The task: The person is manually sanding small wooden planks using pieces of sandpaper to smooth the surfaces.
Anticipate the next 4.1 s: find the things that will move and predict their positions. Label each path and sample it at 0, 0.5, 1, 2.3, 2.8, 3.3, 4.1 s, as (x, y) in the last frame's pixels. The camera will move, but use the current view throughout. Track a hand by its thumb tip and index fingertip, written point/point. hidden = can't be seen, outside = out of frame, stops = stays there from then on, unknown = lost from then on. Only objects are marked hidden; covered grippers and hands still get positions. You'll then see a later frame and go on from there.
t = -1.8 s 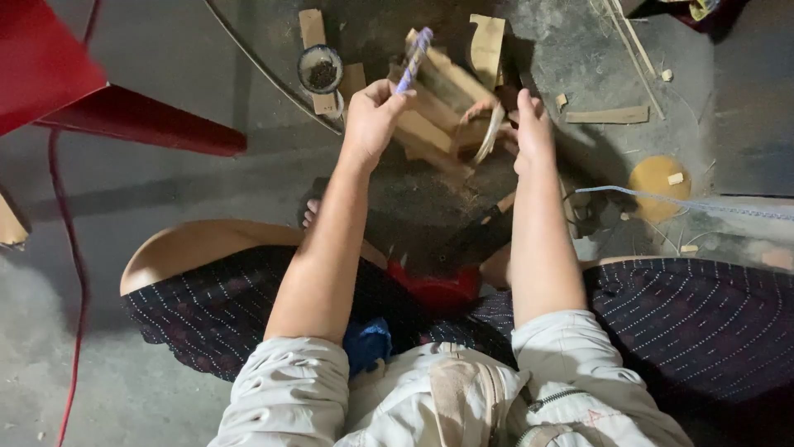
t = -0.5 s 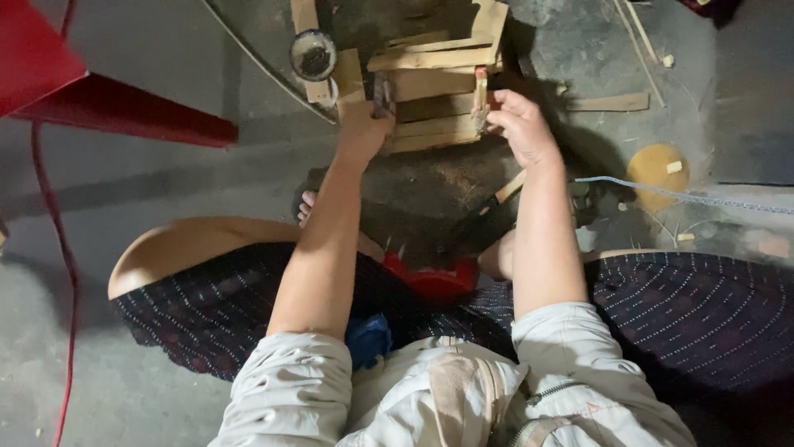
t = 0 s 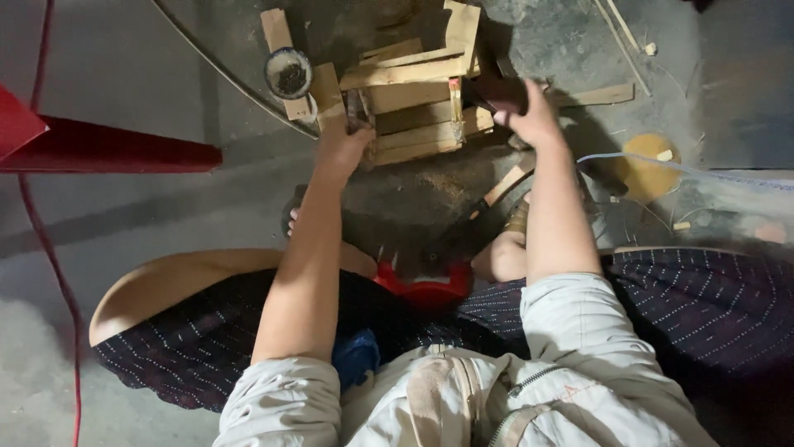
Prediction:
slatted wooden basket frame: (407, 107) (405, 109) (411, 104) (409, 93) (420, 97) (420, 94) (427, 97)
sandpaper sheet with blue-printed white back: (499, 92) (540, 47) (405, 132) (414, 137) (423, 136) (440, 95) (429, 127)
left hand: (370, 130)/(358, 135) (367, 108)/(360, 132) (354, 96)/(369, 109) (357, 92)/(367, 117) (370, 95)/(379, 118) (377, 101)/(390, 110) (385, 103)/(398, 114)
right hand: (500, 114)/(527, 83) (540, 72)/(533, 56) (419, 153)/(411, 131) (431, 136)/(431, 135) (448, 140)/(448, 142) (437, 113)/(433, 91) (435, 129)/(435, 137)

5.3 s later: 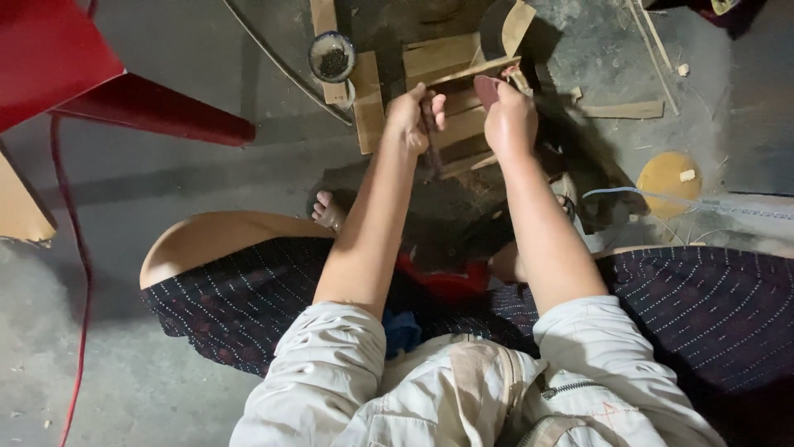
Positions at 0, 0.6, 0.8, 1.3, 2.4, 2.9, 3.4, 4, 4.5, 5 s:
slatted wooden basket frame: (469, 118) (466, 116) (471, 109) (462, 114) (459, 115) (469, 93) (464, 93) (471, 97) (474, 95) (463, 79)
sandpaper sheet with blue-printed white back: (489, 91) (483, 108) (476, 119) (469, 96) (462, 98) (471, 96) (442, 128) (458, 133) (472, 117) (480, 96)
left hand: (423, 85)/(434, 95) (416, 90)/(429, 94) (416, 87)/(429, 92) (400, 95)/(402, 106) (405, 75)/(419, 106) (434, 75)/(445, 90) (417, 84)/(418, 115) (425, 88)/(431, 118) (431, 89)/(444, 91) (428, 94)/(438, 117)
right hand: (493, 95)/(491, 91) (482, 126)/(481, 133) (472, 133)/(468, 137) (473, 116)/(477, 100) (485, 108)/(473, 112) (481, 117)/(475, 114) (436, 147)/(443, 141) (469, 157)/(465, 160) (487, 133)/(474, 131) (477, 118)/(475, 105)

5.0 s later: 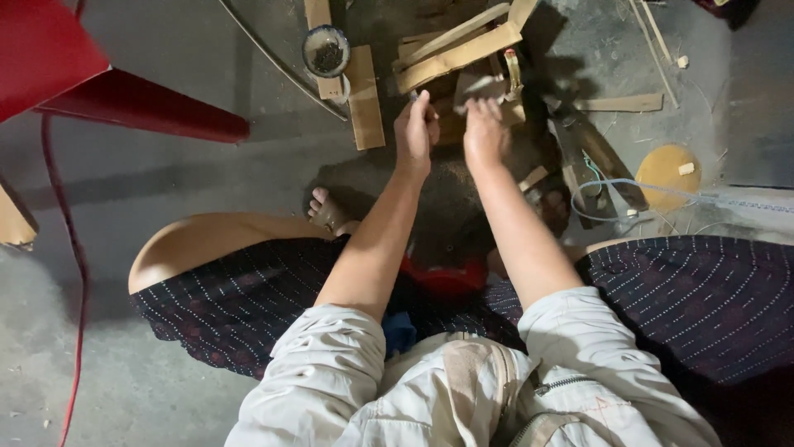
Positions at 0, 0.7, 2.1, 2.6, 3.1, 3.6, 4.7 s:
slatted wooden basket frame: (462, 77) (466, 82) (482, 74) (463, 87) (473, 92) stops
sandpaper sheet with blue-printed white back: (479, 92) (458, 118) (428, 86) (488, 62) (523, 57) (510, 59) (552, 59)
left hand: (426, 93)/(437, 116) (429, 94)/(435, 123) (448, 129)/(449, 128) (429, 79)/(443, 86) (448, 116)/(450, 104) (449, 118)/(447, 112) (438, 115)/(435, 108)
right hand: (476, 115)/(474, 102) (462, 135)/(461, 128) (432, 106)/(415, 100) (507, 86)/(483, 76) (526, 81)/(514, 66) (516, 80)/(503, 70) (549, 89)/(546, 61)

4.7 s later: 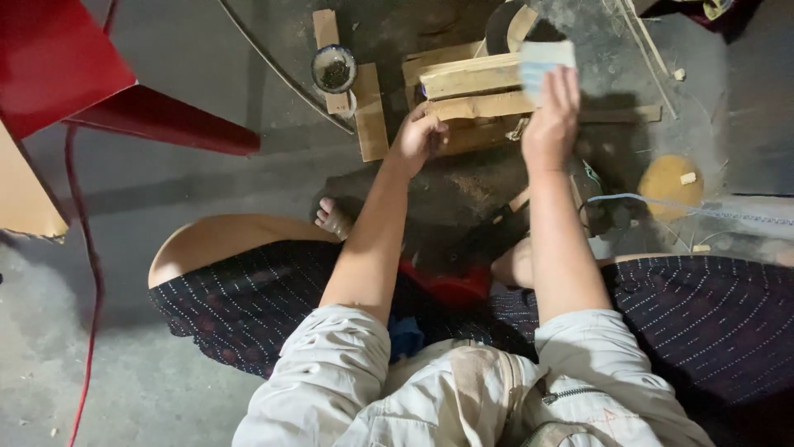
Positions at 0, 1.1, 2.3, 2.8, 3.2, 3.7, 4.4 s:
sandpaper sheet with blue-printed white back: (547, 70) (504, 75) (576, 61) (438, 81) (531, 69) (488, 70) (464, 82)
left hand: (441, 123)/(438, 117) (422, 85)/(450, 104) (430, 90)/(439, 106) (422, 87)/(448, 110) (423, 84)/(445, 120) (417, 86)/(450, 110) (435, 94)/(446, 103)
right hand: (546, 98)/(542, 72) (511, 111)/(509, 81) (556, 87)/(588, 57) (451, 123)/(437, 114) (522, 111)/(512, 79) (521, 101)/(505, 78) (459, 113)/(462, 95)

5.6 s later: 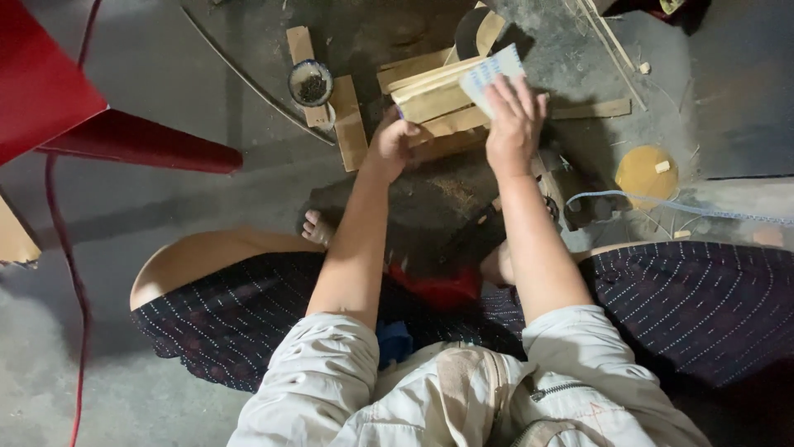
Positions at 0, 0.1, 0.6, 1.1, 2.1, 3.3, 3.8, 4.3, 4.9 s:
slatted wooden basket frame: (444, 107) (444, 104) (454, 109) (454, 112) (447, 120) (460, 141) (451, 95) (442, 103) (443, 113)
sandpaper sheet with blue-printed white back: (493, 79) (489, 77) (516, 68) (512, 84) (420, 102) (516, 118) (443, 80) (477, 82) (514, 80)
left hand: (415, 129)/(420, 103) (418, 132)/(422, 96) (416, 144)/(427, 98) (405, 148)/(418, 107) (423, 142)/(415, 124) (435, 130)/(436, 126) (412, 140)/(421, 125) (417, 139)/(410, 120) (394, 94)/(397, 88)
right hand: (493, 103)/(479, 83) (490, 106)/(477, 84) (515, 90)/(497, 67) (518, 99)/(501, 81) (439, 125)/(416, 112) (505, 119)/(487, 110) (442, 102)/(427, 88) (477, 111)/(468, 90) (506, 108)/(490, 82)

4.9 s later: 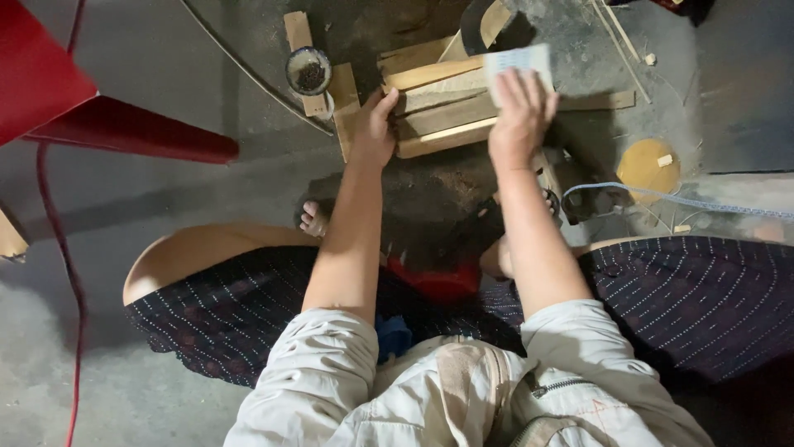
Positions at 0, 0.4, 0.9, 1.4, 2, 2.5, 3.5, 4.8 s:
slatted wooden basket frame: (444, 107) (448, 107) (451, 110) (451, 111) (440, 119) (434, 98) (432, 91) (433, 98)
sandpaper sheet with blue-printed white back: (517, 73) (430, 92) (429, 88) (429, 91) (444, 88) (506, 65) (410, 92) (481, 127)
left hand: (394, 87)/(396, 80) (384, 83)/(399, 89) (393, 84)/(407, 86) (394, 85)/(408, 84) (402, 97)/(407, 101) (382, 75)/(393, 87) (353, 83)/(373, 95) (356, 78)/(376, 91)
right hand: (508, 102)/(493, 76) (431, 120)/(412, 105) (424, 116)/(406, 101) (421, 116)/(404, 103) (458, 111)/(438, 99) (514, 87)/(510, 64) (421, 124)/(409, 109) (498, 81)/(510, 60)

